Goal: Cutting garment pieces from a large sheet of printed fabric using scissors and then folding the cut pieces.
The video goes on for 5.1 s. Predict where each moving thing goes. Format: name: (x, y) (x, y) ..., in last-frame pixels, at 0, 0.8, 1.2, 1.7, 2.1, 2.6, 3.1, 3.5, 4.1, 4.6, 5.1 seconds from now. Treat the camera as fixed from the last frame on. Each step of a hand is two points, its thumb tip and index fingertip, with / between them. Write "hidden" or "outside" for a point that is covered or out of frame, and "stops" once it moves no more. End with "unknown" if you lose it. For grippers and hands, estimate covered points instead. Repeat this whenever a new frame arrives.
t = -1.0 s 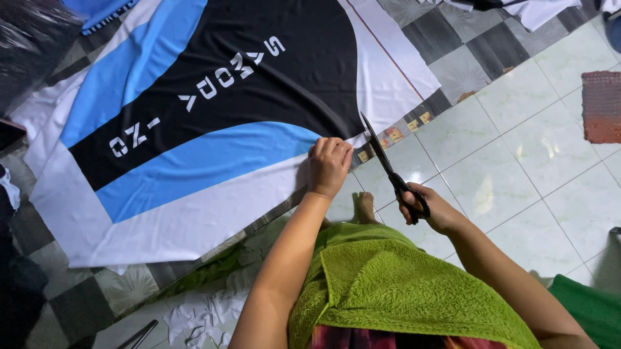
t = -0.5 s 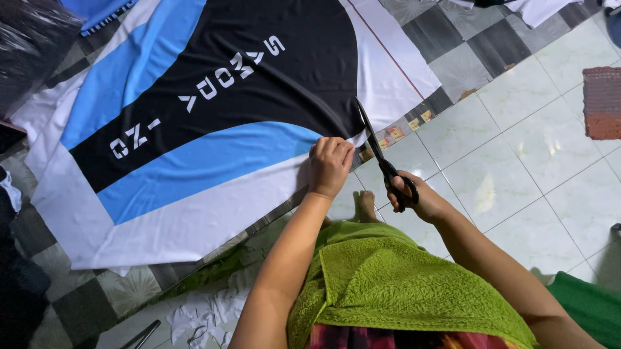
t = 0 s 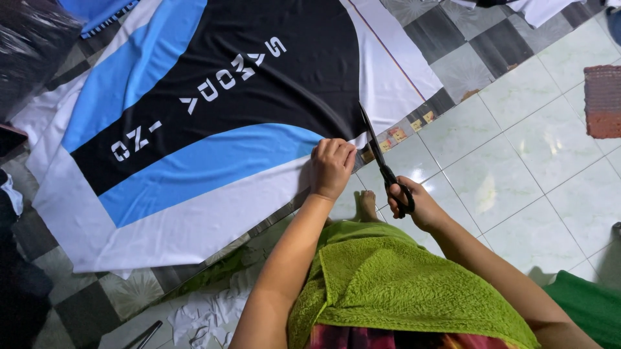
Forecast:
black-handled scissors: (384, 169) (379, 163) (375, 154) (374, 155) (369, 141) (369, 134) (365, 125) (359, 119) (359, 118) (360, 122) (360, 110)
black, blue and white printed fabric sheet with lettering: (220, 104) (220, 103) (219, 102) (220, 102) (221, 100) (226, 89) (224, 84) (215, 85) (223, 97) stops
left hand: (355, 150)/(352, 150) (355, 149)/(351, 149) (355, 149)/(351, 149) (355, 148)/(352, 149) (356, 147)/(353, 147) (358, 143)/(355, 142) (354, 141)/(353, 141) (342, 132)/(341, 126) (221, 105)/(191, 84) (215, 105)/(184, 85) (214, 106)/(182, 85)
right hand: (386, 183)/(387, 195) (381, 175)/(380, 190) (376, 166)/(375, 181) (374, 166)/(372, 182) (373, 146)/(368, 166) (369, 143)/(366, 162) (363, 135)/(363, 156) (361, 124)/(350, 157) (356, 125)/(350, 145) (358, 134)/(357, 150) (360, 119)/(355, 139)

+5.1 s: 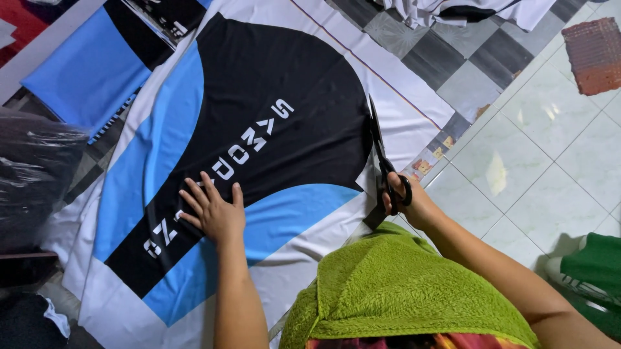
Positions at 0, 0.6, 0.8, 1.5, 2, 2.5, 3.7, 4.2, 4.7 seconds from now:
black-handled scissors: (383, 161) (381, 157) (380, 150) (381, 144) (382, 137) (385, 134) (384, 124) (381, 110) (384, 98)
left hand: (236, 187)/(201, 174) (236, 187)/(201, 175) (236, 187)/(201, 175) (236, 188)/(202, 175) (236, 189)/(202, 176) (285, 178)/(264, 159) (406, 205)/(397, 182) (401, 189)/(408, 176) (387, 193)/(410, 180)
right hand: (386, 172)/(383, 188) (384, 167)/(384, 182) (383, 157)/(381, 175) (382, 151)/(381, 169) (383, 143)/(385, 160) (388, 140)/(391, 157) (384, 134)/(390, 150) (386, 117)/(391, 133) (391, 107)/(396, 119)

